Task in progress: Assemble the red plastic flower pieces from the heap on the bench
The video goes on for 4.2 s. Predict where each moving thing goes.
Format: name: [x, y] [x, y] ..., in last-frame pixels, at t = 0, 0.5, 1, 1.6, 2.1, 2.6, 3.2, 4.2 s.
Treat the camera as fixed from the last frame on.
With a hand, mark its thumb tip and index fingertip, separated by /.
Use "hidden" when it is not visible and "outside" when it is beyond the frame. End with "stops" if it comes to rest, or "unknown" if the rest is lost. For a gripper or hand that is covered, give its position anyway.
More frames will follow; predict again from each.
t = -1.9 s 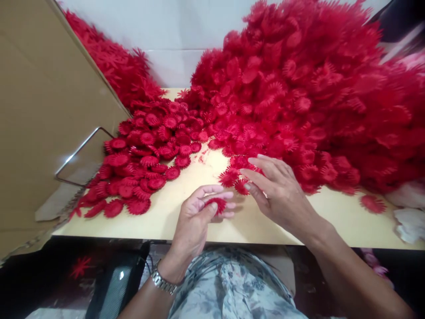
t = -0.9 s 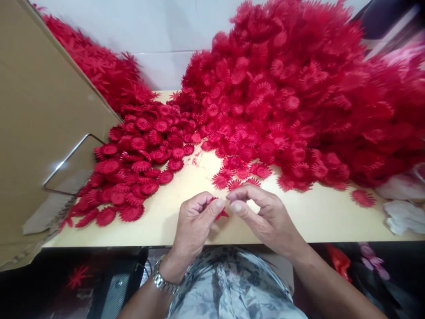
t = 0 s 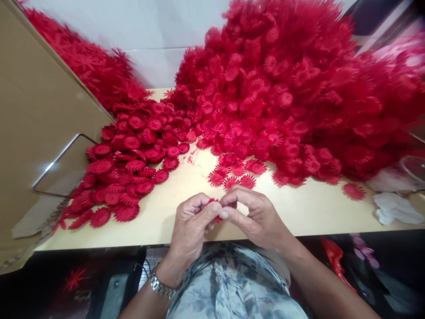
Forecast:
stack of red plastic flower pieces: [214, 210] [222, 212] hidden hidden hidden hidden [114, 210] [186, 175]
cluster of red plastic flower pieces: [232, 174] [232, 174] [232, 172] [232, 159] [224, 116] hidden hidden hidden
left hand: [219, 200]/[213, 217] [221, 208]/[215, 222] [215, 177]/[215, 179] [221, 169]/[229, 173] [221, 123]/[224, 114] [179, 112]/[187, 110] [136, 192]/[145, 189] [185, 175]/[188, 159]
right hand: [220, 211]/[220, 213] [231, 206]/[229, 215] [243, 176]/[244, 167] [241, 166]/[232, 174] [232, 117]/[226, 108] [252, 179]/[245, 182] [220, 109]/[219, 107] [202, 179]/[194, 176]

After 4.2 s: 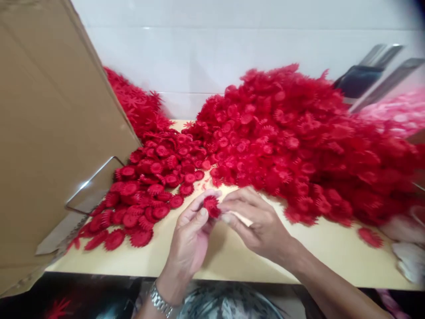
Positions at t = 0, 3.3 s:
stack of red plastic flower pieces: [211, 206] [323, 222]
left hand: [210, 206]/[212, 191] [290, 205]/[293, 202]
right hand: [226, 212]/[218, 208] [337, 217]/[330, 222]

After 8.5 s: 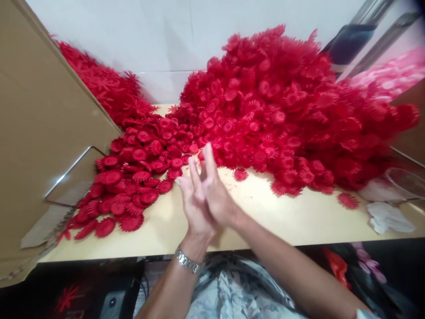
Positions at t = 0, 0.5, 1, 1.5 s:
stack of red plastic flower pieces: hidden [203, 201] [213, 197] [216, 205]
right hand: [196, 201]/[202, 148] [216, 179]/[207, 178] [215, 195]/[219, 196] [217, 202]/[222, 203]

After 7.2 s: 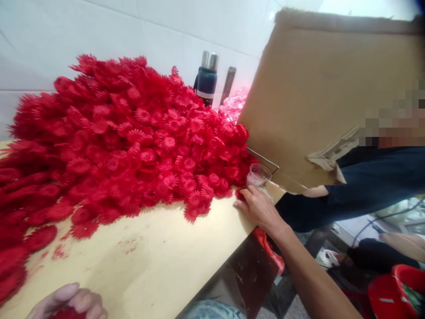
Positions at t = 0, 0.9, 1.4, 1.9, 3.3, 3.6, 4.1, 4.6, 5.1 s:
stack of red plastic flower pieces: hidden [83, 315] [106, 313] [121, 310] [114, 313] [122, 306] [111, 308] [114, 316] [102, 310]
red plastic flower piece: hidden hidden hidden hidden [160, 235] [160, 235] [148, 245] [136, 256] [116, 276]
right hand: [238, 199]/[239, 198] [153, 174]/[155, 176] [176, 238]/[168, 236] [169, 265]/[157, 263] [121, 301]/[127, 287] [129, 283]/[133, 293] [123, 293]/[123, 274] [144, 250]/[141, 258] [133, 266]/[124, 270]

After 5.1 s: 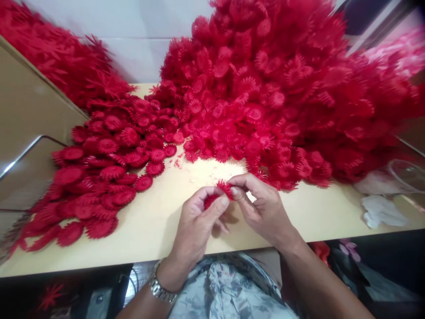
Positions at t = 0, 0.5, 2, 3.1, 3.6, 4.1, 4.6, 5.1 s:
stack of red plastic flower pieces: [212, 204] [208, 212] [208, 206] [198, 217] [221, 207] [217, 206] [214, 205] [207, 213]
red plastic flower piece: [224, 189] [222, 197] hidden hidden hidden hidden hidden hidden
red plastic flower piece: hidden hidden hidden [249, 179] [225, 182] hidden hidden hidden
left hand: [228, 198]/[225, 195] [216, 202]/[219, 207] [213, 201]/[210, 193] [203, 206]/[201, 210] [225, 201]/[232, 202] [215, 173]/[218, 175] [215, 193]/[221, 194] [209, 205]/[209, 202]
right hand: [234, 189]/[229, 188] [233, 195]/[225, 196] [238, 199]/[225, 193] [238, 169]/[240, 178] [227, 189]/[232, 201] [243, 169]/[243, 168] [211, 205]/[219, 200] [238, 180]/[227, 181]

